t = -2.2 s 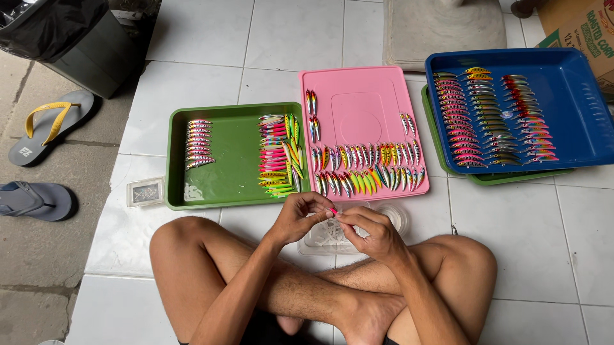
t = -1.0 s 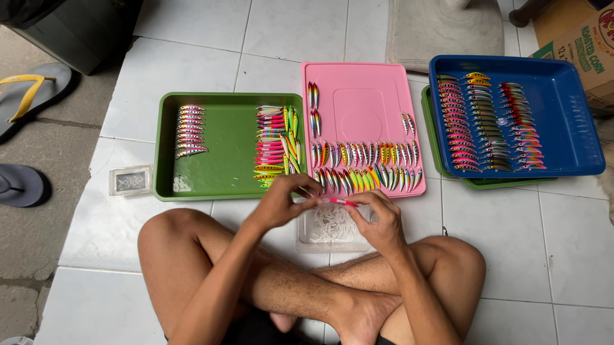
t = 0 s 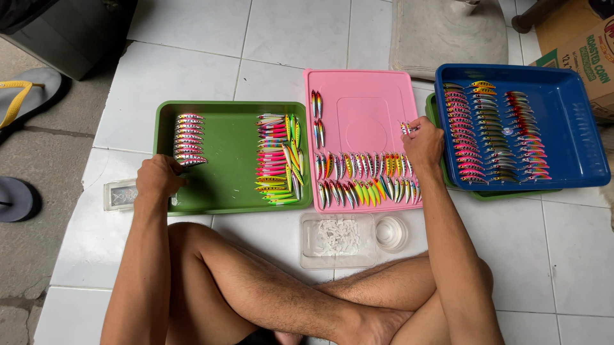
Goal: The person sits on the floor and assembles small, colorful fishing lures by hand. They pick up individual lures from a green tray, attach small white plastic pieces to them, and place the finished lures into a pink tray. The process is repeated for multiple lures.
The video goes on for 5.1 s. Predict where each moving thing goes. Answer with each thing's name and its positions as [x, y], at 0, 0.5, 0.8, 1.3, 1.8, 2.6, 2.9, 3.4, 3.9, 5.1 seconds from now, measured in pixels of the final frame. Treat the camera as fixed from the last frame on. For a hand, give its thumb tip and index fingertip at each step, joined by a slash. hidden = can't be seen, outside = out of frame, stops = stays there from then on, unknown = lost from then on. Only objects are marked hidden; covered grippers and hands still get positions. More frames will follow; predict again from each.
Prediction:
pink and silver striped lure: [193, 162] [191, 164] [195, 162] [261, 181] [339, 240] [364, 211] [399, 144] [401, 126] [401, 133] [401, 133]
pink and silver striped lure: [189, 156] [189, 156] [189, 156] [189, 156] [189, 156] [189, 156] [189, 156] [189, 156] [202, 153] [226, 162]
left hand: [183, 182]/[180, 172] [178, 169]/[179, 161] [174, 166]/[176, 166] [251, 185]/[250, 178] [328, 234]/[326, 229] [268, 188]/[260, 161] [190, 169]/[186, 151] [181, 166]/[182, 154] [192, 163]/[187, 159] [213, 173]/[215, 168]
right hand: [403, 137]/[409, 128] [387, 221]/[387, 205] [396, 232]/[391, 222] [389, 232]/[381, 218] [340, 242]/[333, 230] [366, 213]/[371, 210] [399, 153]/[405, 148] [399, 134]/[408, 130] [393, 219]/[387, 213] [376, 152]/[391, 131]

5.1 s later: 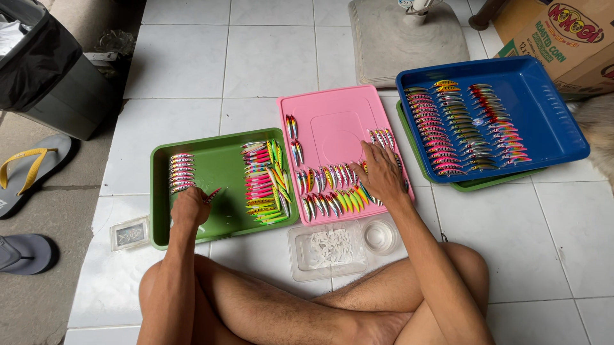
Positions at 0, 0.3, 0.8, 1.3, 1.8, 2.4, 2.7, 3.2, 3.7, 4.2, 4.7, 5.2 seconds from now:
pink and silver striped lure: [212, 195] [214, 193] [216, 192] [273, 205] [294, 206] [295, 208] [306, 218] [321, 247] [324, 253] [322, 247] [358, 155] [363, 139]
left hand: [205, 206]/[207, 201] [208, 205]/[208, 200] [210, 204]/[211, 201] [275, 213]/[272, 207] [293, 215]/[290, 212] [295, 216]/[292, 212] [302, 225]/[297, 215] [314, 237]/[317, 230] [319, 243]/[321, 235] [317, 240]/[320, 233] [191, 183]/[182, 173] [180, 199]/[183, 191]
right hand: [350, 163]/[362, 142] [357, 164]/[365, 143] [365, 162]/[368, 149] [372, 202]/[371, 188] [356, 157]/[366, 140] [370, 206]/[370, 192] [384, 246]/[375, 234] [325, 256]/[316, 230] [327, 254]/[328, 252] [327, 249]/[326, 241] [365, 163]/[370, 156] [366, 148]/[371, 142]

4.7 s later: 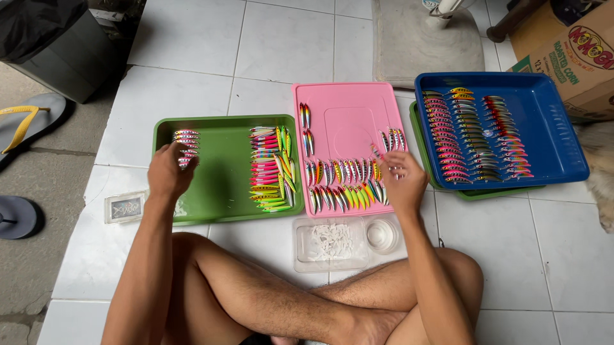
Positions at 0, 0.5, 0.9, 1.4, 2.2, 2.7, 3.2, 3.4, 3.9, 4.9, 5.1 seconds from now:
pink and silver striped lure: [378, 153] [381, 138] [381, 139] stops
pink and silver striped lure: [188, 164] [188, 164] [195, 166] [285, 196] [333, 246] [331, 242] [328, 232] [358, 193] [375, 136] [376, 145] [376, 145]
pink and silver striped lure: [188, 159] [188, 159] [188, 159] [188, 159] [188, 159] [188, 159] [188, 159] [188, 159] [188, 159] [194, 163] [202, 162]
left hand: [197, 161]/[188, 150] [180, 177]/[183, 169] [187, 178]/[190, 176] [278, 200]/[279, 190] [323, 235]/[326, 213] [323, 237]/[327, 211] [319, 233]/[322, 210] [250, 169]/[251, 157] [166, 145]/[166, 160] [182, 172]/[183, 167] [196, 170]/[196, 171]
right hand: [380, 161]/[386, 155] [378, 147]/[385, 141] [381, 149]/[392, 141] [386, 244]/[380, 231] [325, 244]/[316, 230] [329, 242]/[333, 245] [330, 233]/[333, 224] [356, 199]/[360, 194] [373, 145]/[380, 136] [376, 237]/[376, 223] [382, 236]/[373, 230]

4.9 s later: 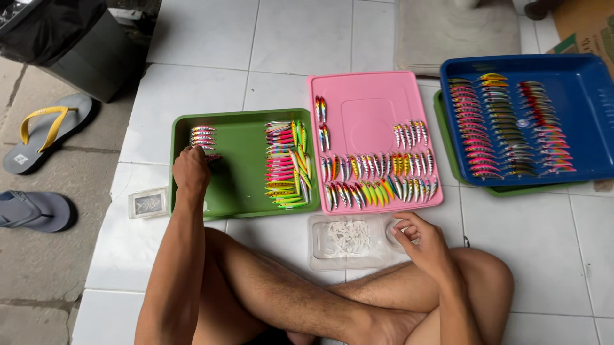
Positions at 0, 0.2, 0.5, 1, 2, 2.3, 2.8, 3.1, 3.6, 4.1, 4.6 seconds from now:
pink and silver striped lure: [211, 157] [218, 156] [277, 189] [355, 237] [347, 224] [388, 150] [391, 126] [389, 128] [390, 133] stops
pink and silver striped lure: [204, 152] [204, 152] [204, 152] [204, 152] [204, 152] [204, 152] [217, 154] [220, 157] [234, 158] [320, 200] [343, 232]
left hand: [200, 166]/[201, 160] [213, 164]/[213, 165] [279, 186]/[279, 180] [347, 235]/[348, 206] [313, 227]/[316, 201] [213, 171]/[204, 156] [212, 168]/[206, 160] [211, 169]/[209, 161] [223, 165]/[222, 162] [310, 200]/[312, 197] [336, 228]/[338, 224]
right hand: [395, 232]/[395, 217] [402, 230]/[392, 224] [399, 237]/[389, 230] [355, 241]/[345, 228] [352, 228]/[354, 217] [390, 156]/[396, 148] [389, 137]/[395, 129] [390, 138]/[396, 127] [396, 206]/[391, 197] [398, 237]/[390, 226] [350, 238]/[338, 225]

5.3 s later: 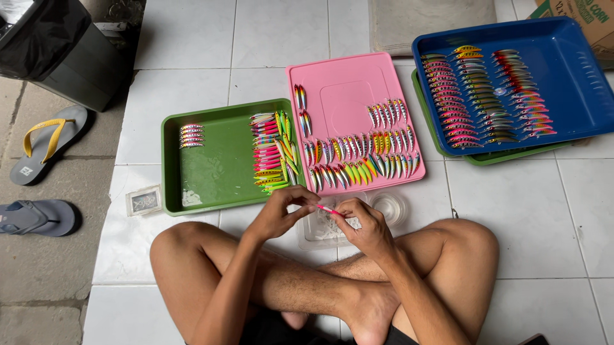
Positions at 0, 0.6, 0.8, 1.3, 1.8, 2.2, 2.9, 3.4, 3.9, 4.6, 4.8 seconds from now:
pink and silver striped lure: [330, 211] [362, 137] [365, 109] [364, 110] [364, 118] stops
pink and silver striped lure: [192, 145] [192, 145] [192, 145] [198, 145] [204, 159] [214, 162] [329, 213] [322, 210] [328, 210] [358, 110] [356, 109]
left hand: [315, 208]/[319, 202] [175, 141]/[186, 153] [196, 154]/[188, 149] [201, 157]/[197, 146] [199, 162]/[201, 158] [209, 170]/[212, 164] [325, 213]/[328, 189] [327, 217]/[328, 189] [320, 215]/[324, 187] [203, 162]/[191, 146] [204, 159]/[194, 145]
right hand: [335, 213]/[339, 213] [368, 143]/[376, 140] [366, 117]/[373, 112] [367, 118]/[372, 113] [372, 170]/[376, 165] [392, 211]/[383, 204] [335, 223]/[326, 205] [332, 218]/[325, 218] [337, 215]/[339, 211] [363, 119]/[368, 112] [360, 119]/[366, 110]

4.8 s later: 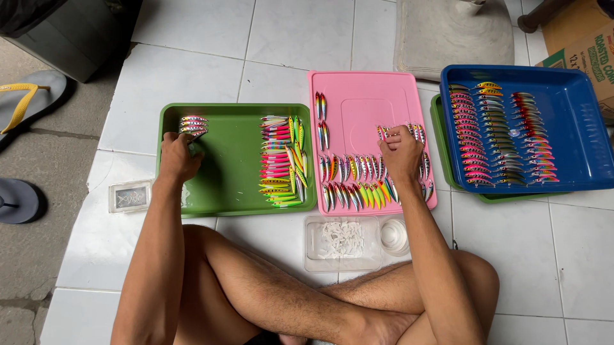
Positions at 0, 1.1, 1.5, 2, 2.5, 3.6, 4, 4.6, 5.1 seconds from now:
pink and silver striped lure: [197, 137] [264, 175] [340, 237] [334, 237] [339, 240] [376, 136] [376, 136] [375, 142] [375, 142]
pink and silver striped lure: [194, 128] [194, 128] [194, 128] [194, 128] [194, 128] [198, 129] [203, 134] [248, 141] [335, 232]
left hand: [201, 155]/[191, 138] [266, 182]/[261, 157] [331, 234]/[337, 221] [333, 239]/[339, 220] [332, 240]/[338, 226] [196, 147]/[197, 137] [200, 148]/[198, 140] [242, 149]/[235, 129] [326, 228]/[326, 206]
right hand: [380, 142]/[387, 134] [406, 232]/[392, 226] [393, 240]/[382, 225] [344, 244]/[335, 240] [346, 243]/[344, 237] [373, 145]/[380, 139] [380, 143]/[389, 139] [403, 224]/[397, 224] [397, 236]/[390, 229]

